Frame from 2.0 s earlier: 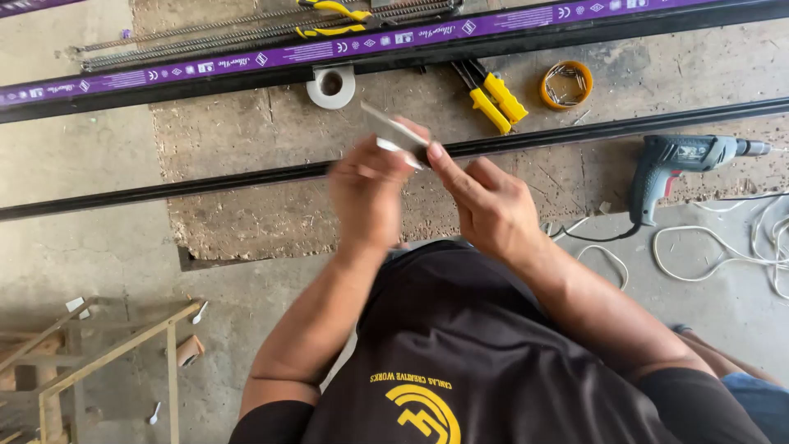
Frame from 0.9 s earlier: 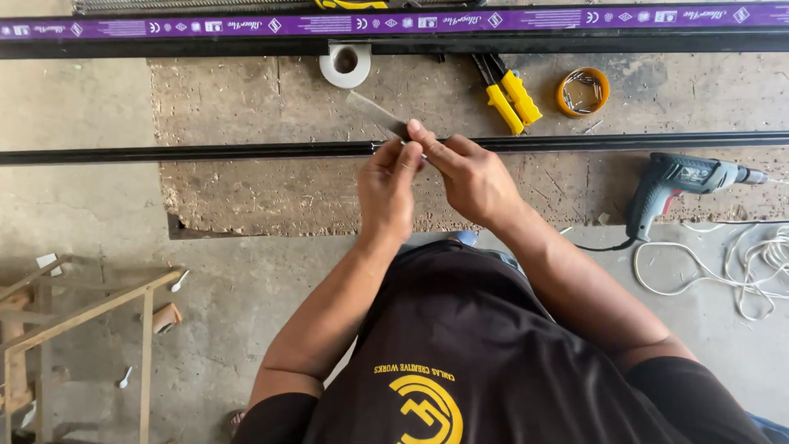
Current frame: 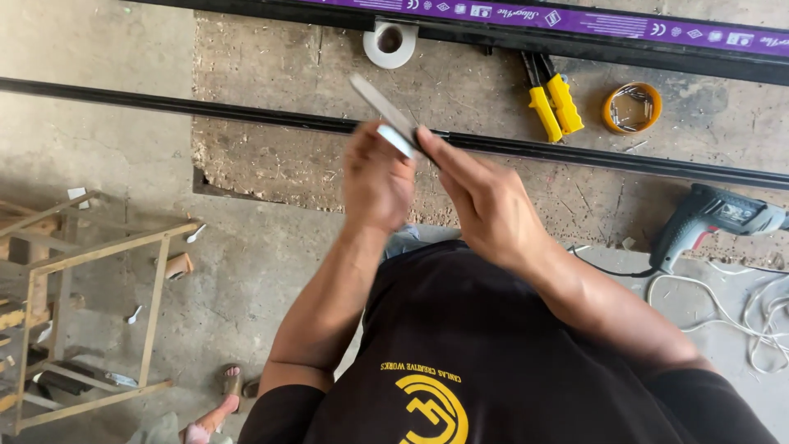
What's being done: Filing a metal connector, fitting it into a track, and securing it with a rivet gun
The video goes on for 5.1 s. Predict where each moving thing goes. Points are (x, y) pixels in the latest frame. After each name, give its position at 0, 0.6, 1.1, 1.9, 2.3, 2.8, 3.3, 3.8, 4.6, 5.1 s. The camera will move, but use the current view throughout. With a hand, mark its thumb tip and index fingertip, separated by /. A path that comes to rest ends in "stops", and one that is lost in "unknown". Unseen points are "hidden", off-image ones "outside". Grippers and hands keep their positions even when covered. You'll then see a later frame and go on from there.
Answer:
flat metal file: (390, 115) (395, 139) (432, 144) (525, 203) (533, 202) stops
small silver connector plate: (396, 141) (377, 117) (351, 129) (377, 161) (427, 203) (440, 134) (433, 135) (427, 136) (423, 134) (427, 143)
long black track: (425, 138) (425, 138) (425, 138) (425, 138) (425, 138) (425, 138) (403, 122) (419, 128) (425, 133) (429, 146)
left hand: (396, 135)/(393, 133) (370, 121)/(366, 123) (349, 123)/(346, 114) (381, 170)/(379, 164) (426, 208)/(420, 196) (394, 146)/(399, 119) (408, 152)/(415, 127) (425, 136)/(425, 130) (416, 148)/(418, 131) (424, 157)/(423, 135)
right hand: (443, 178)/(420, 137) (448, 194)/(421, 158) (485, 196)/(451, 159) (527, 210)/(532, 189) (430, 213)/(430, 205) (451, 126)/(451, 131) (441, 133)/(450, 124) (436, 144)/(439, 126) (426, 133)/(432, 140) (482, 62)/(502, 64)

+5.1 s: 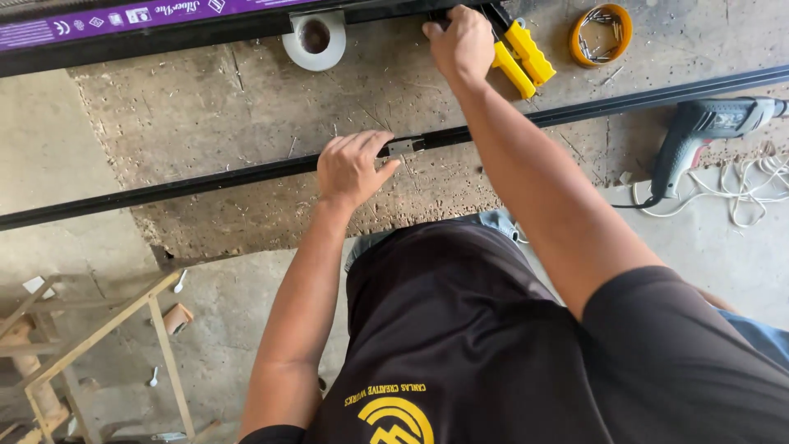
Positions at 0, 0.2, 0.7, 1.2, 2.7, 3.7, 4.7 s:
small black latch piece: hidden hidden (438, 99) (403, 151) stops
right hand: (427, 25)/(449, 20) (422, 7)/(434, 12) (455, 102)/(461, 94) (413, 154)/(423, 144) (418, 148)/(422, 139) (418, 148)/(421, 139) (425, 145)/(419, 140)

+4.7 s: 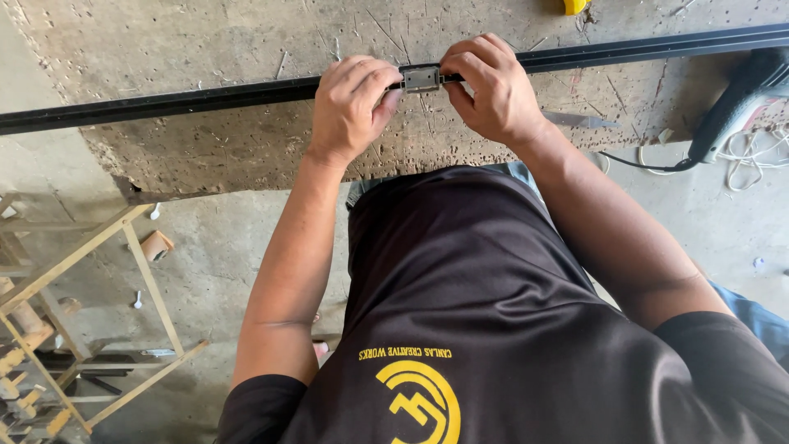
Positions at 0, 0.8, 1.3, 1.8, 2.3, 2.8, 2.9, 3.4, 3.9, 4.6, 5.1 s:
long black track: (420, 76) (418, 76) (417, 76) (416, 76) (419, 75) (419, 74) (418, 76) (416, 73) (416, 68) stops
left hand: (404, 86)/(398, 76) (387, 75)/(392, 66) (397, 76)/(394, 67) (396, 73)/(394, 67) (393, 74)/(394, 68) (393, 79)/(386, 68) (392, 81)/(385, 68) (391, 81)/(384, 65) (397, 92)/(390, 57) (415, 73)/(409, 54) (403, 74)/(408, 53)
right hand: (450, 79)/(446, 71) (439, 75)/(445, 68) (439, 76)/(448, 64) (444, 83)/(452, 61) (444, 76)/(446, 63) (445, 75)/(447, 66) (443, 75)/(446, 65) (439, 75)/(446, 63) (436, 69)/(442, 60) (435, 62)/(439, 55) (437, 73)/(443, 50)

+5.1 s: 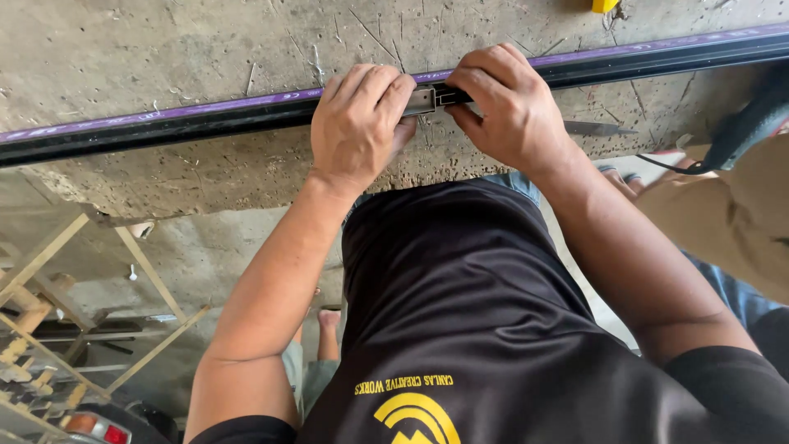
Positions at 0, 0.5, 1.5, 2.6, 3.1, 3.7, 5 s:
left hand: (400, 100)/(407, 83) (413, 111)/(406, 81) (413, 105)/(408, 71) stops
right hand: (442, 101)/(449, 79) (443, 98)/(454, 88) (456, 102)/(459, 91) stops

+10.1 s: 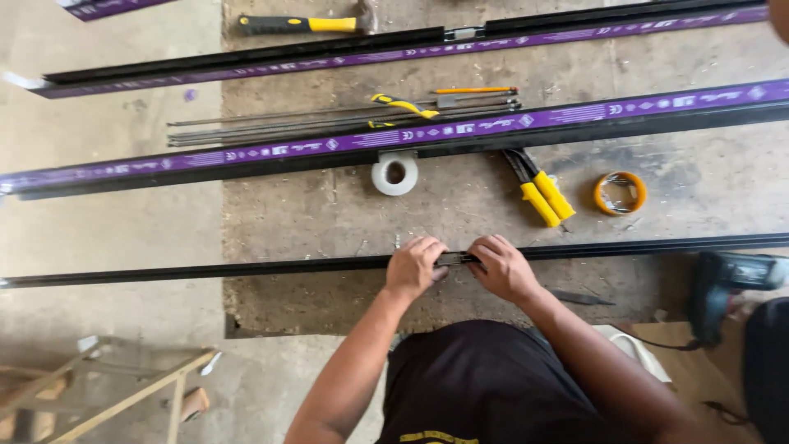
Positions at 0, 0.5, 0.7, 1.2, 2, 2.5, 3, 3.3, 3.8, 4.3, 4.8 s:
left hand: (444, 269)/(439, 250) (444, 268)/(439, 250) (445, 268)/(441, 250) (445, 267)/(438, 252) (446, 267)/(438, 250) (437, 272)/(439, 251) (440, 269)/(437, 252) (440, 268)/(437, 252) (435, 275)/(433, 253) (430, 269)/(428, 256) (429, 269)/(425, 261)

